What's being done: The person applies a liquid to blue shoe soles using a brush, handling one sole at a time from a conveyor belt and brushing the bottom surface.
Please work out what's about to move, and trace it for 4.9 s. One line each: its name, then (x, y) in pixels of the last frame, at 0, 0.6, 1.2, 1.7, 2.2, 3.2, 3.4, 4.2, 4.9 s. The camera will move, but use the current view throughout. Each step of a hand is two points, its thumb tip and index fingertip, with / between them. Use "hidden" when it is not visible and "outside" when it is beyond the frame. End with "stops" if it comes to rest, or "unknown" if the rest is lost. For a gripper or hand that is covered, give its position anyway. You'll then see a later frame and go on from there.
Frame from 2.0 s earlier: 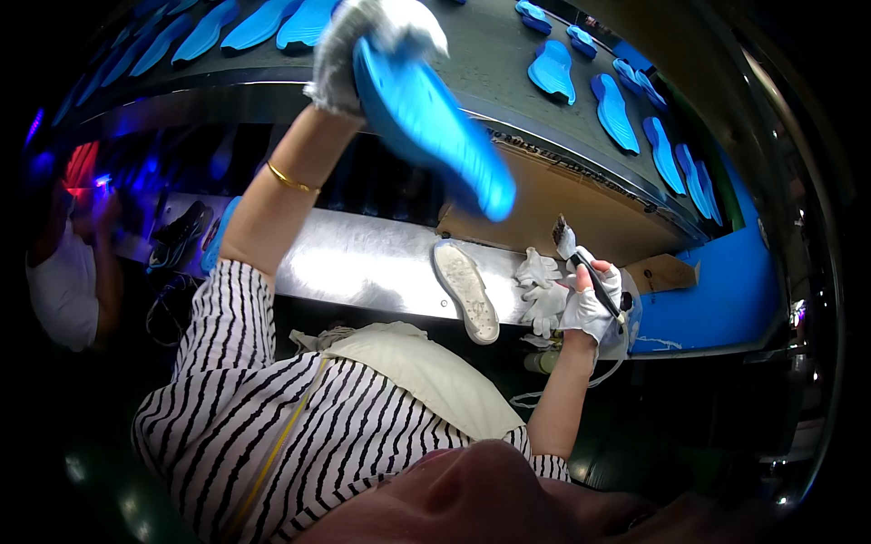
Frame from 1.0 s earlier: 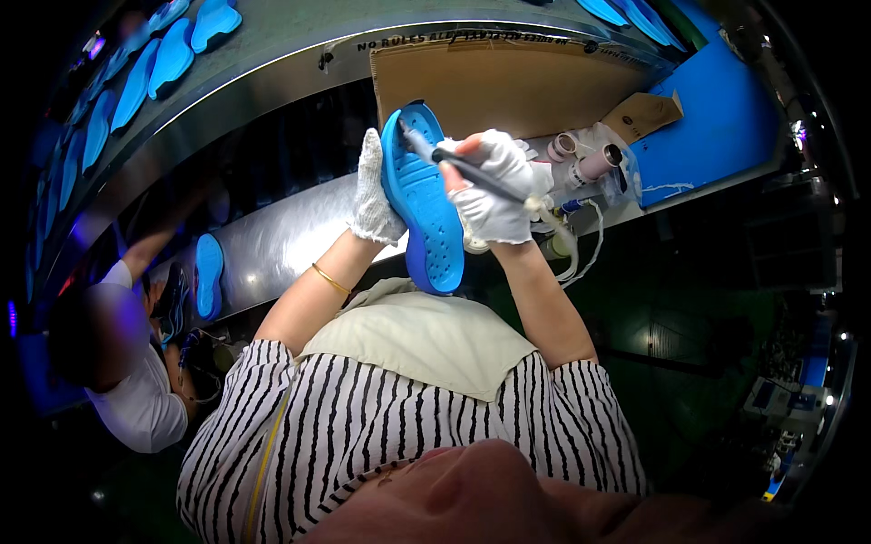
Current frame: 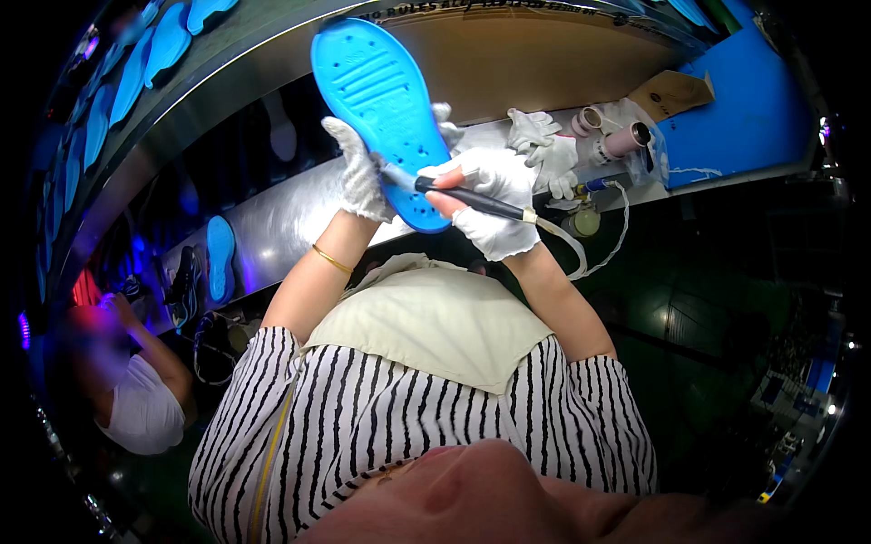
black-handled brush with feed tube: (460, 194) (454, 185) (479, 172) (468, 170) (523, 148) (474, 181) (475, 173) (492, 173) (481, 175)
blue shoe sole: (388, 125) (342, 89) (422, 101) (423, 119) (396, 98) (433, 152) (429, 143) (414, 88) (413, 79)
left hand: (317, 123)/(425, 100) (253, 130)/(374, 49) (380, 77)/(440, 73) (445, 75)/(437, 85) (359, 40)/(419, 54) (385, 103)/(445, 105) (375, 97)/(442, 97) (339, 88)/(428, 63) (344, 60)/(438, 52)
right hand: (434, 195)/(441, 185) (433, 195)/(440, 181) (451, 197)/(452, 179) (446, 188)/(444, 180) (491, 160)/(494, 149) (454, 170)/(460, 146) (455, 170)/(461, 149) (459, 178)/(470, 168) (457, 183)/(467, 173)

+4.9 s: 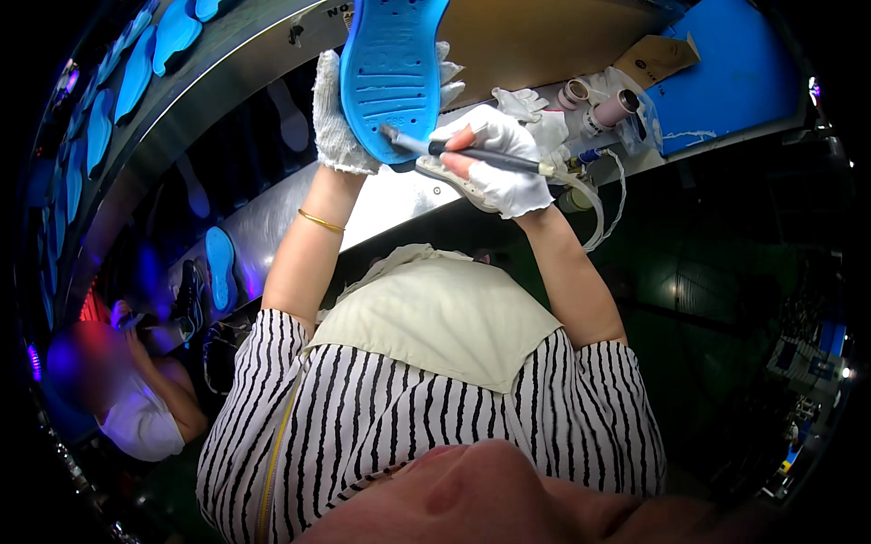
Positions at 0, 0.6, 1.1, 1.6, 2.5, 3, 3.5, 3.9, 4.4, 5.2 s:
black-handled brush with feed tube: (470, 152) (461, 151) (476, 140) (474, 168) (520, 77) (498, 101) (544, 97) (508, 94) (527, 100) (480, 98)
blue shoe sole: (392, 65) (433, 70) (453, 113) (447, 79) (433, 78) (407, 42) outside hidden hidden hidden
blue shoe sole: (211, 5) (211, 5) (211, 5) (211, 5) (211, 5) (211, 5) (211, 5) (211, 5) (96, 94) (412, 170)
left hand: (322, 54)/(415, 37) (382, 39)/(420, 61) (439, 76)/(447, 98) (386, 58)/(456, 67) (383, 75)/(447, 74) (373, 41)/(429, 44) outside outside (152, 10)/(144, 7) (321, 101)/(400, 77)
right hand: (447, 163)/(455, 152) (441, 165)/(440, 155) (457, 169)/(453, 156) (443, 180)/(446, 164) (492, 69)/(499, 64) (494, 100)/(486, 90) (520, 100)/(526, 81) (490, 106)/(497, 86) (503, 105)/(509, 88) (449, 102)/(474, 87)

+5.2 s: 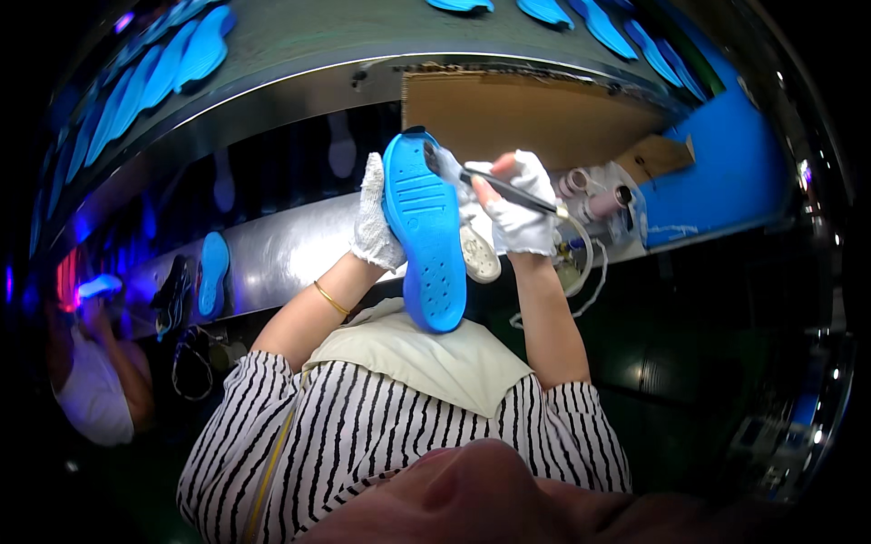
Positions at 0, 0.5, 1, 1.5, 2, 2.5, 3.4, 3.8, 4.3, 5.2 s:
black-handled brush with feed tube: (497, 184) (477, 208) (475, 262) (475, 252) (477, 232) (479, 234) (493, 222) (510, 209) (501, 215) (512, 218)
blue shoe sole: (426, 231) (433, 227) (418, 239) (412, 182) (378, 139) (444, 148) (431, 173) (407, 191) (447, 211) (445, 172)
left hand: (366, 151)/(436, 149) (374, 161)/(435, 161) (369, 164)/(444, 180) (349, 166)/(446, 162) (295, 146)/(417, 97) (395, 136)/(468, 123) (454, 123)/(453, 135) (386, 132)/(437, 157) (412, 163)/(463, 170) (384, 156)/(465, 153)
right hand: (472, 182)/(495, 174) (452, 205)/(467, 192) (447, 263)/(457, 251) (452, 254)/(461, 245) (461, 243)/(467, 228) (457, 253)/(461, 240) (479, 235)/(478, 227) (490, 208)/(504, 197) (473, 211)/(489, 190) (486, 216)/(497, 206)

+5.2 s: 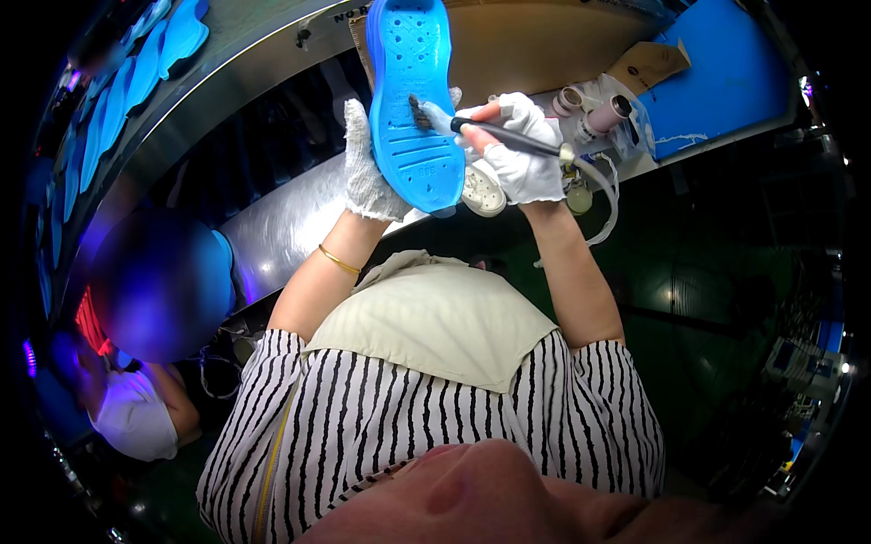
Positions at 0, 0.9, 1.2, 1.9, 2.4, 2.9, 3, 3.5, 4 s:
black-handled brush with feed tube: (493, 132) (472, 153) (465, 190) (463, 145) (487, 138) (452, 163) (443, 177) (481, 107) (519, 47)
blue shoe sole: (414, 103) (394, 72) (372, 64) (442, 111) (452, 95) (422, 84) (418, 88) (425, 92) (434, 92)
left hand: (340, 100)/(429, 79) (320, 67)/(412, 41) (305, 55)/(406, 30) (415, 69)/(430, 79) (400, 62)/(438, 84) (372, 81)/(440, 78) (372, 84)/(439, 82) (373, 86)/(431, 80) (381, 74)/(445, 78)
right hand: (463, 136)/(473, 122) (446, 169)/(454, 154) (450, 204)/(456, 190) (448, 168)/(443, 155) (466, 157)/(467, 141) (430, 159)/(434, 147) (423, 168)/(427, 155) (453, 109)/(459, 104) (491, 48)/(499, 39)

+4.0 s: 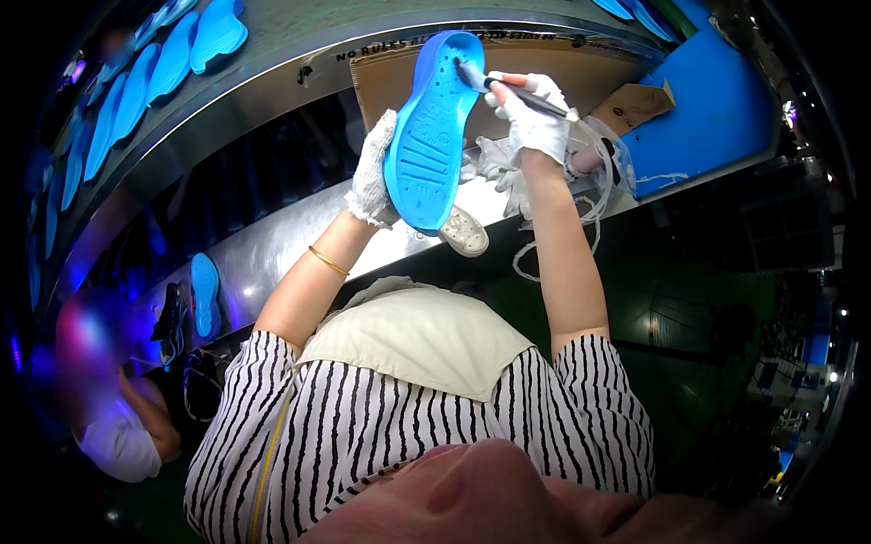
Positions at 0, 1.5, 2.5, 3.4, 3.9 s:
black-handled brush with feed tube: (514, 92) (482, 159) (452, 181) (459, 235) (457, 219)
blue shoe sole: (433, 132) outside hidden hidden hidden
blue shoe sole: (218, 34) (220, 41) (422, 202) (400, 197) (359, 138)
left hand: (385, 112)/(443, 119) (165, 76)/(170, 63) (350, 143)/(414, 136) (346, 170)/(413, 168) (273, 153)/(386, 89)
right hand: (489, 92)/(496, 84) (462, 164)/(473, 148) (423, 171)/(438, 155) (438, 236)/(445, 225) (435, 224)/(442, 215)

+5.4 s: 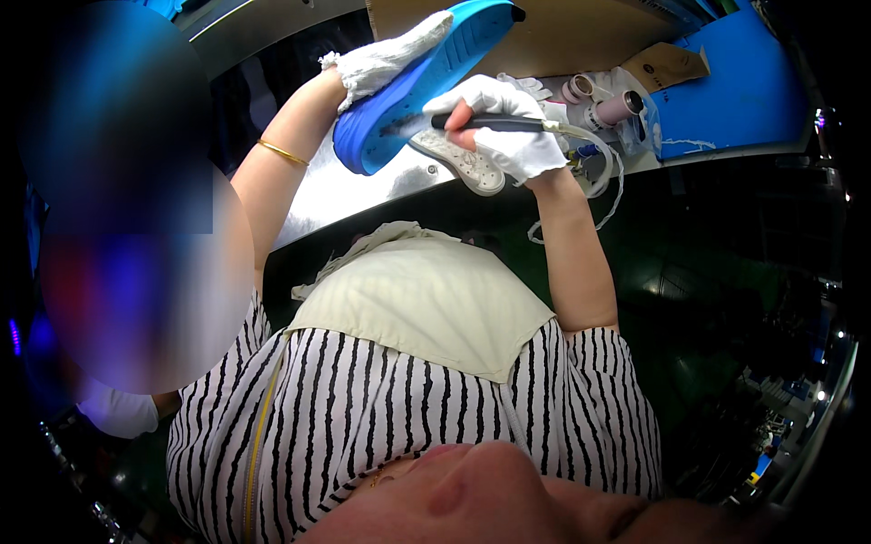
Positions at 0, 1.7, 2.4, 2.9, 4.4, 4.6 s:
black-handled brush with feed tube: (476, 122) (493, 103) (520, 102) (473, 146) (489, 118) (486, 114)
blue shoe sole: (419, 88) (439, 108) (424, 71) (413, 39) (465, 76) (465, 82)
left hand: (455, 34)/(429, 37) (389, 58)/(449, 67) (338, 48)/(440, 33) (331, 33)/(432, 7) (449, 30)/(453, 45) (456, 40)/(460, 57)
right hand: (452, 145)/(452, 136) (466, 100)/(481, 85) (488, 101)/(503, 88) (449, 146)/(466, 136) (467, 144)/(466, 130) (465, 137)/(466, 123)

